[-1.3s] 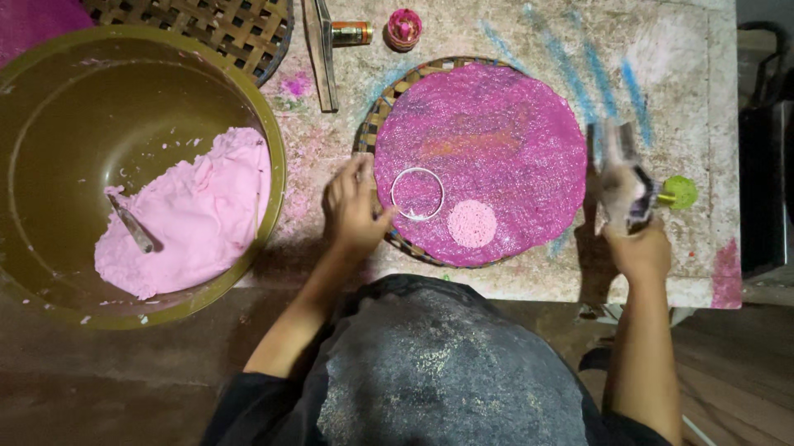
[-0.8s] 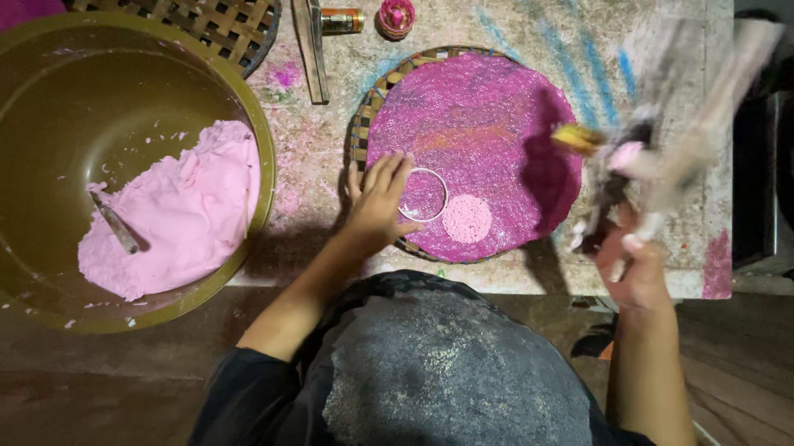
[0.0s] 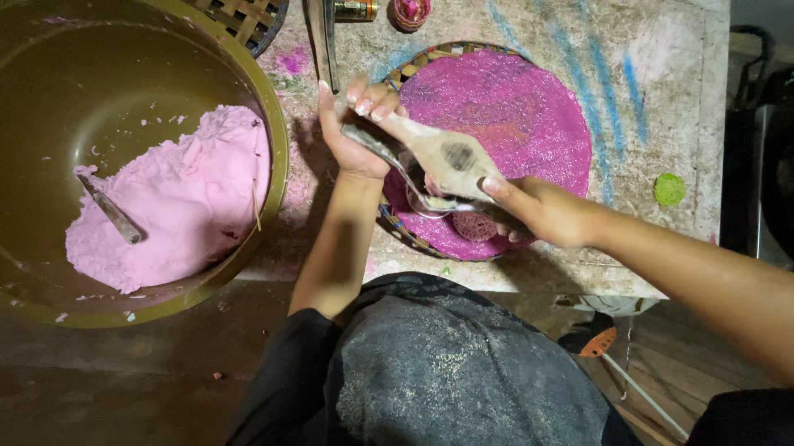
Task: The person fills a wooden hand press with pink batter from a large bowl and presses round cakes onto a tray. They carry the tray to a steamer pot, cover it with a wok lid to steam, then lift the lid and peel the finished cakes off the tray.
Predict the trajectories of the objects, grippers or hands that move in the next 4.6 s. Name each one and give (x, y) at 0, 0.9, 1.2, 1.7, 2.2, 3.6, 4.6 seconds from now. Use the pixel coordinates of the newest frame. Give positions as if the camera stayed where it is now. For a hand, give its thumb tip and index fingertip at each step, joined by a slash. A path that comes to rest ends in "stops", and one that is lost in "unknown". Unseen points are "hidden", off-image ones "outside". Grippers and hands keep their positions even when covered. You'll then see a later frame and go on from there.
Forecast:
wooden hand press with brass barrel and white plunger: (444, 161) (451, 166) (450, 152) (471, 144) (608, 172) (188, 229) (48, 219)
white ring mold: (429, 198) (429, 198) (429, 198) (429, 198) (427, 159) (430, 131) (430, 131)
flat metal spatula knife: (112, 209) (112, 209) (112, 209) (112, 209) (112, 209) (112, 209) (184, 176)
left hand: (323, 87)/(354, 104) (346, 80)/(371, 105) (345, 65)/(372, 91) (399, 138)/(408, 104) (428, 194)/(415, 104) (231, 264)/(239, 247) (87, 201)/(52, 199)
right hand: (493, 183)/(499, 221) (493, 183)/(497, 212) (497, 171)/(501, 200) (529, 196)/(496, 193) (620, 236)/(576, 199) (240, 90)/(178, 77) (220, 176)/(182, 169)

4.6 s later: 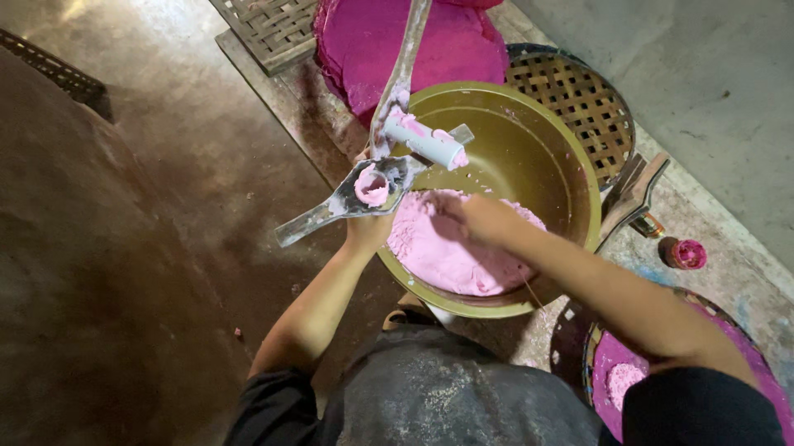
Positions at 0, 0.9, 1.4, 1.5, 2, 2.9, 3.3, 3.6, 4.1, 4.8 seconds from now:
wooden hand press with brass barrel and white plunger: (376, 173) (444, 218) (429, 192) (415, 172) (428, 159) (414, 193) (432, 210) (439, 195) (406, 163) (357, 102)
flat metal spatula knife: (444, 211) (484, 242) (513, 223) (522, 197) (504, 195) (501, 222) (469, 232) (469, 214) (470, 218) (445, 220)
left hand: (402, 182)/(391, 167) (449, 228)/(456, 201) (439, 209)/(437, 170) (437, 194)/(432, 153) (437, 178)/(429, 145) (428, 213)/(429, 189) (438, 225)/(439, 193) (444, 213)/(449, 168) (425, 172)/(414, 143) (384, 128)/(374, 109)
right hand: (455, 227)/(434, 203) (517, 258)/(507, 240) (543, 248)/(531, 228) (551, 232)/(540, 203) (508, 236)/(499, 204) (554, 252)/(548, 235) (506, 251)/(502, 238) (507, 235)/(507, 223) (478, 236)/(470, 186) (460, 247)/(447, 212)

